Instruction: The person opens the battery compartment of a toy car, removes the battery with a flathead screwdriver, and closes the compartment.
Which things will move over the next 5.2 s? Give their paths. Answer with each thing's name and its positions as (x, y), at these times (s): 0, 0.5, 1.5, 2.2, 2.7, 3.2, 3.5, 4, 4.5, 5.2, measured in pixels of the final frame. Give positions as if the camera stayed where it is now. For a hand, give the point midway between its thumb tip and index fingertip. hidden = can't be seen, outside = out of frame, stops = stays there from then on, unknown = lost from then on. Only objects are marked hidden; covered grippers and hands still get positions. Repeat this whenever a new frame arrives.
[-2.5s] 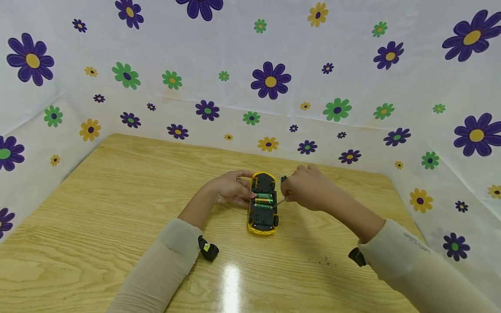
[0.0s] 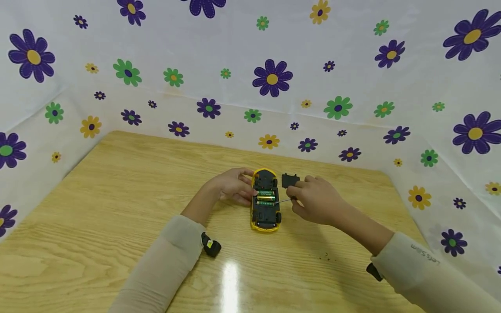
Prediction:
yellow-handled flathead screwdriver: (293, 200) (294, 198) (295, 195) (309, 194) (304, 196) (308, 197) (318, 192) (325, 188) (317, 185) (312, 195)
right hand: (292, 199) (291, 198) (290, 200) (293, 200) (293, 203) (294, 203) (298, 196) (303, 189) (306, 182) (306, 185)

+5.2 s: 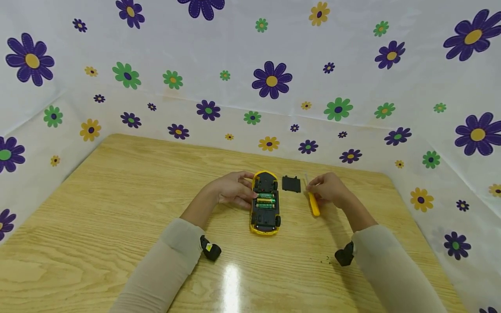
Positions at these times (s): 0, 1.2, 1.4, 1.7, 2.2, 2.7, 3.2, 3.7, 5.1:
green AA battery: (266, 196) (266, 196) (266, 196) (266, 196) (266, 196) (266, 196) (265, 196) (266, 196) (280, 190)
right hand: (306, 187) (304, 187) (305, 185) (301, 182) (285, 185) (275, 193) (270, 196) (271, 198) (284, 191)

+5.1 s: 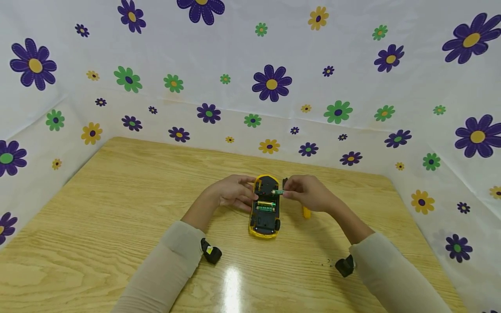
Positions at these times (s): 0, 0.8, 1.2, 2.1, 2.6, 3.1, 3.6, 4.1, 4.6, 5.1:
green AA battery: (280, 192) (290, 194) stops
right hand: (284, 193) (293, 194) (293, 195) (293, 195) (293, 193) (283, 194) (271, 201) (264, 204) stops

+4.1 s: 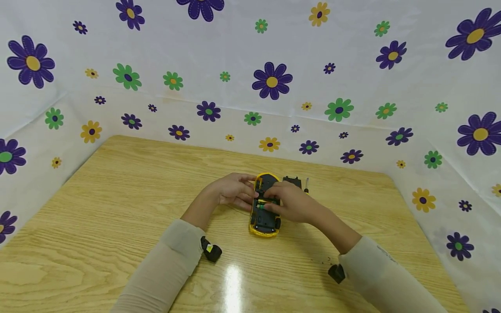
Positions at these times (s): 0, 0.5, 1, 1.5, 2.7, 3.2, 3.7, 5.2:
gold and green AA battery: (265, 202) (265, 202) (265, 201) (267, 201) (288, 195) (291, 199) stops
right hand: (264, 203) (263, 203) (265, 202) (266, 201) (287, 194) (290, 197) (291, 200) (288, 195)

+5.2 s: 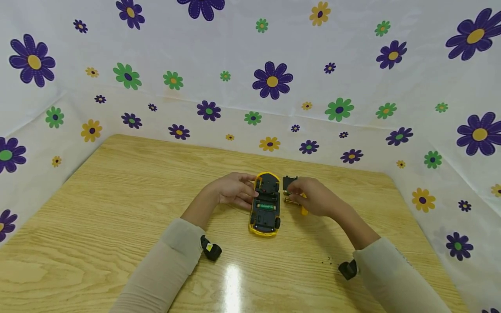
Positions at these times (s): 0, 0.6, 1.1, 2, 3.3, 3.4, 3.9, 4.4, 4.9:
green AA battery: (266, 206) (266, 206) (264, 207) (264, 207) (289, 203) (290, 204) (292, 206) stops
right hand: (288, 194) (275, 198) (266, 205) (265, 206) (287, 202) (288, 202) (288, 204) stops

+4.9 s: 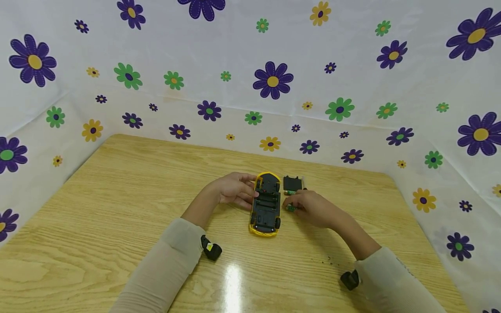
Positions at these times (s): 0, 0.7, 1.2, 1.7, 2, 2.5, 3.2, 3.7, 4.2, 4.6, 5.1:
right hand: (289, 207) (289, 208) (292, 202) (294, 189) (293, 180) (292, 175) (293, 178) (294, 175) (294, 173) (297, 170) (300, 171)

